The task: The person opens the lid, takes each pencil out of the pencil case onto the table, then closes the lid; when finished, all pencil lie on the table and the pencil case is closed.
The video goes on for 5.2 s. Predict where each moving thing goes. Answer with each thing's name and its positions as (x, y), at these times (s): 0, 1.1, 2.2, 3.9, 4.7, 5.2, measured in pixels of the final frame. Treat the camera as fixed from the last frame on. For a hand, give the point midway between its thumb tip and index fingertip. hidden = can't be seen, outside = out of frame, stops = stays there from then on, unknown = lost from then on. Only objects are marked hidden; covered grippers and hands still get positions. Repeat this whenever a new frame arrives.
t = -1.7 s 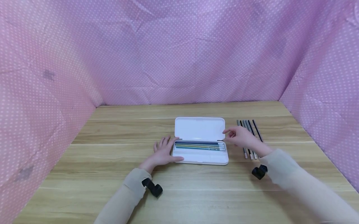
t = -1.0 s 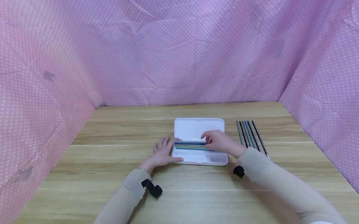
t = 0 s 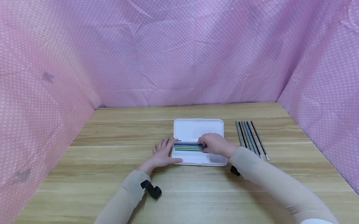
teal striped pencil: (199, 150) (198, 146) (201, 133) (264, 136) (267, 140) (265, 140)
right hand: (200, 150) (200, 147) (201, 136) (262, 138) (267, 140) (266, 141)

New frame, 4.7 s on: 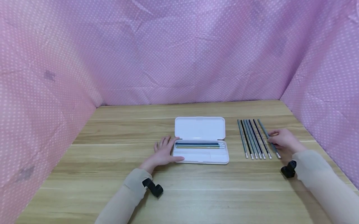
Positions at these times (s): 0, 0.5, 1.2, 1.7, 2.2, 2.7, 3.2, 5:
right hand: (270, 139) (268, 139) (268, 140) (264, 136) (245, 134) (224, 134) (205, 141) (202, 149)

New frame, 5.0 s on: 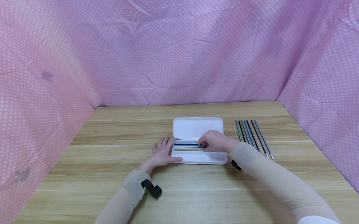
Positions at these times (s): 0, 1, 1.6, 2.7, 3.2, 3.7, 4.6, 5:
yellow pencil: (199, 149) (199, 143) (202, 132) (250, 137) (267, 132) (268, 134) (270, 139) (269, 139)
right hand: (200, 150) (200, 146) (202, 135) (247, 134) (265, 131) unknown

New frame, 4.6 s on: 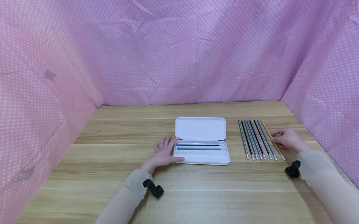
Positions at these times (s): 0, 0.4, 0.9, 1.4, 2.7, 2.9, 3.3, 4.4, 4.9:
right hand: (273, 139) (272, 139) (273, 139) (268, 133) (203, 145) (201, 146) (201, 149) stops

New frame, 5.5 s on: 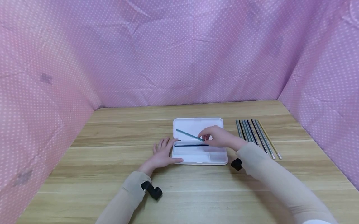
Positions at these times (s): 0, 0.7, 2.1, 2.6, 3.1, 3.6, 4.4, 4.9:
teal striped pencil: (199, 139) (206, 135) (257, 134) (268, 136) (276, 137) (276, 139) (273, 138) (272, 139)
right hand: (200, 141) (206, 138) (258, 135) unknown

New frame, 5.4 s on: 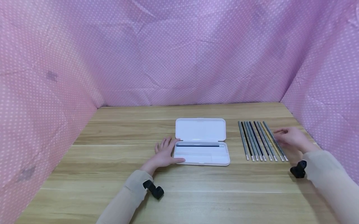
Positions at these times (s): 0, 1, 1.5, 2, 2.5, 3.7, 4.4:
black striped pencil: (200, 146) (200, 146) (200, 146) (200, 151) (200, 152) (202, 146) (225, 139)
right hand: (275, 135) (214, 145) (203, 148) (201, 153) (201, 155) (205, 150) (227, 143)

